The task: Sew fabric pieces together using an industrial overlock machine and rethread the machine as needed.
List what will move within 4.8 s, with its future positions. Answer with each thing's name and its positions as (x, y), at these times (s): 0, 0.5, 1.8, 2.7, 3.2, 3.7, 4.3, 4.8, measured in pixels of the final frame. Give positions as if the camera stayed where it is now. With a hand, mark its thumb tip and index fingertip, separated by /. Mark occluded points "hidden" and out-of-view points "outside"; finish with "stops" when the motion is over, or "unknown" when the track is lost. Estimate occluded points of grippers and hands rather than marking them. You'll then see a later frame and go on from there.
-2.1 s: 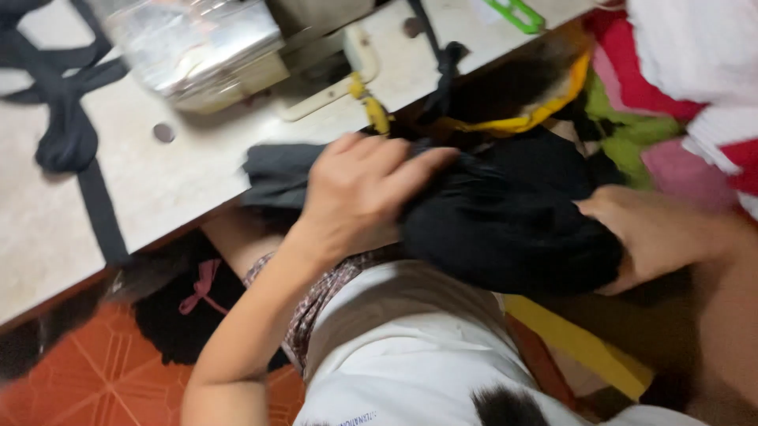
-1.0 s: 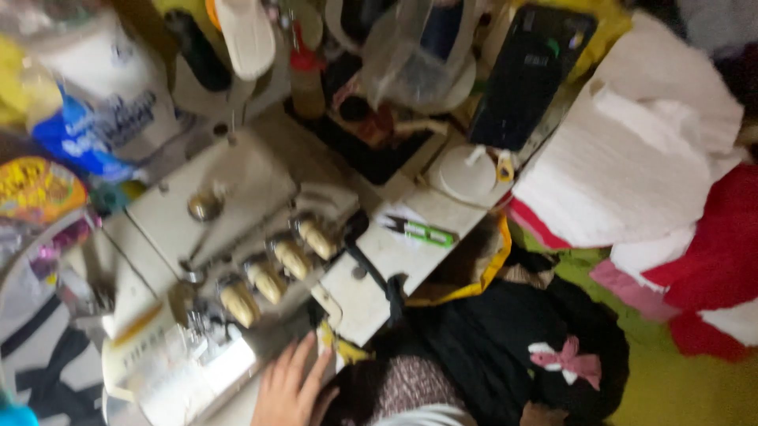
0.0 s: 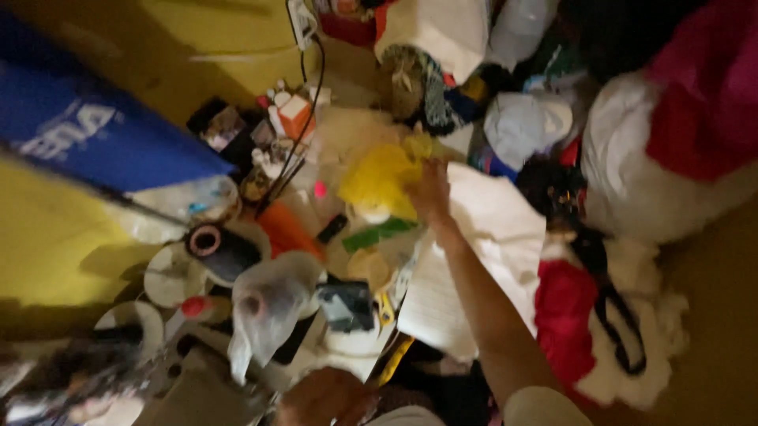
yellow plastic bag: (385, 178) (438, 144) (443, 207) (431, 209) (415, 206) stops
pale pink plastic bag: hidden hidden (395, 159) (390, 171) (398, 182) stops
black thread spool: hidden hidden (421, 159) (424, 169) (451, 263) outside outside outside
right hand: (403, 182)/(420, 159) (472, 146)/(477, 139) (438, 185)/(430, 182) (416, 170)/(434, 153) (489, 258)/(470, 257) outside outside outside

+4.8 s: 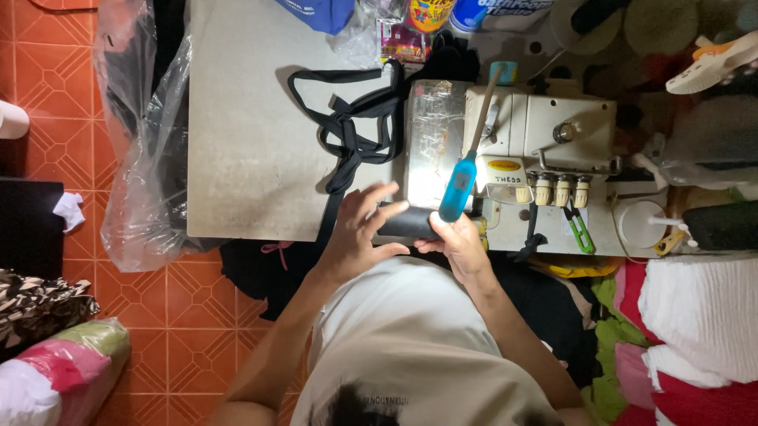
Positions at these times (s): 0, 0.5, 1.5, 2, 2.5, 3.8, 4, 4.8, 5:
black thread spool: (409, 222) (415, 203) (546, 291) (754, 110) outside outside stops
left hand: (410, 249)/(404, 203) (394, 193)/(385, 198) (439, 252)/(433, 260) (370, 129)/(370, 136) (373, 131)/(373, 135) (399, 66)/(397, 71) outside (670, 47)/(681, 36) (677, 15)/(677, 15)
right hand: (432, 217)/(428, 215) (412, 218)/(436, 193) (573, 302)/(566, 284) (717, 120)/outside outside (690, 15)/(715, 12) (686, 22)/(704, 24) (732, 81)/(733, 91) (645, 180)/(648, 180)

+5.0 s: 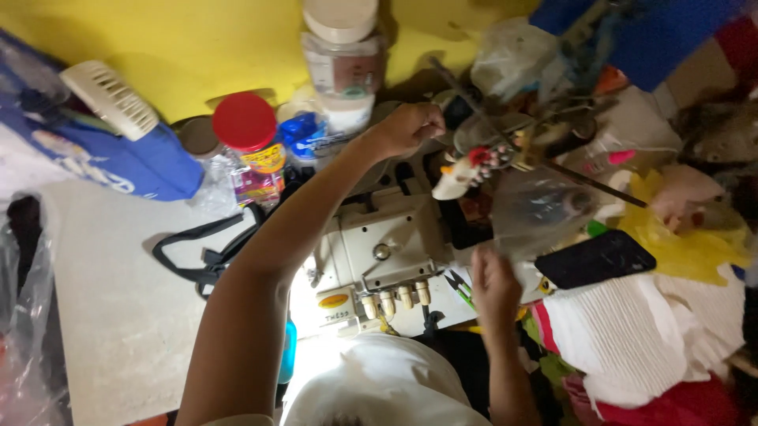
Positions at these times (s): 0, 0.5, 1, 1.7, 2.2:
green thread snips: (462, 290) (471, 291) (460, 245) (434, 196) (478, 322)
left hand: (441, 131)/(443, 129) (409, 146)/(410, 147) (413, 154)/(411, 150) (408, 148)/(407, 145) (405, 132)/(407, 134)
right hand: (477, 257)/(480, 256) (476, 302)/(476, 292) (445, 252)/(458, 231) (421, 191)/(430, 184) (456, 332)/(456, 309)

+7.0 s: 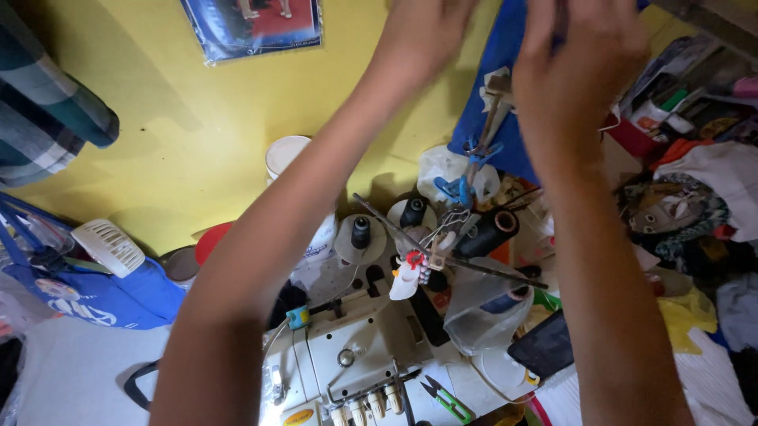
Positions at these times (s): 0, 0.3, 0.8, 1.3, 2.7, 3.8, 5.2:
left hand: (457, 17)/(451, 10) (465, 201)/(508, 140) (425, 251)/(424, 246) (383, 201)/(389, 217) (388, 203)/(379, 222) (354, 391)/(357, 384) (357, 361)/(347, 383)
right hand: (543, 13)/(530, 29) (477, 183)/(476, 191) (442, 248)/(445, 254) (441, 387)/(438, 386) (394, 287)/(399, 256) (370, 381)/(369, 372) outside

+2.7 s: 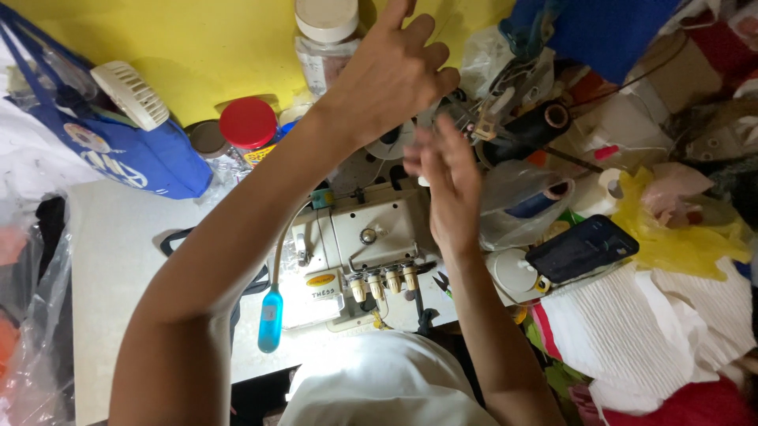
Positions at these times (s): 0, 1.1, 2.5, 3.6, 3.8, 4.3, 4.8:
left hand: (436, 55)/(424, 78) (376, 259)/(379, 253) (378, 240)/(367, 257) (383, 241)/(367, 255) (377, 241)/(368, 253) (372, 243)/(373, 247) (371, 241)/(365, 251)
right hand: (430, 156)/(438, 128) (390, 258)/(390, 250) (393, 337)/(388, 332) (396, 335)/(390, 331) (396, 336)/(391, 331) (397, 336)/(392, 332) (398, 329)/(394, 326)

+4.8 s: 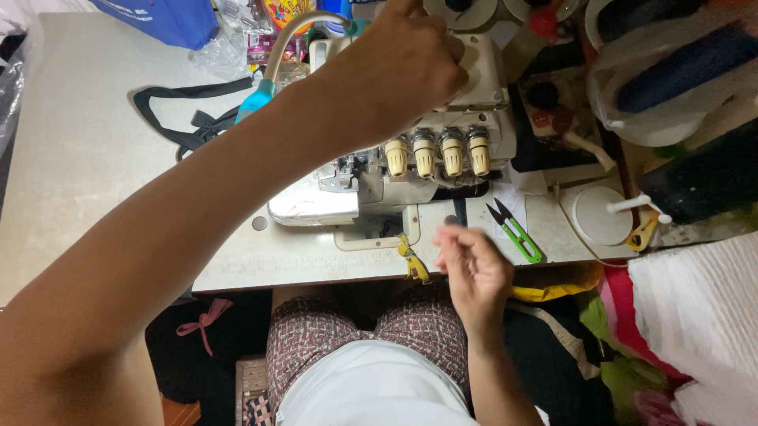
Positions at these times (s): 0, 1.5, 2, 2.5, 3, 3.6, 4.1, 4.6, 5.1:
black thread spool: (458, 5) (458, 5) (458, 5) (458, 5) (458, 5) outside outside (342, 293) (366, 256)
left hand: (430, 83)/(421, 91) (358, 310)/(367, 300) (382, 280)/(392, 263) (391, 282)/(392, 287) (380, 285)/(381, 288) (299, 278)/(289, 254) (183, 264)/(194, 249) (326, 325)/(304, 280) (321, 315)/(279, 243)
right hand: (447, 238)/(441, 232) (409, 269)/(407, 264) (389, 283)/(388, 283) (389, 299)/(390, 296) (431, 102)/(413, 87) outside outside (413, 244)/(398, 243) (407, 261)/(410, 229)

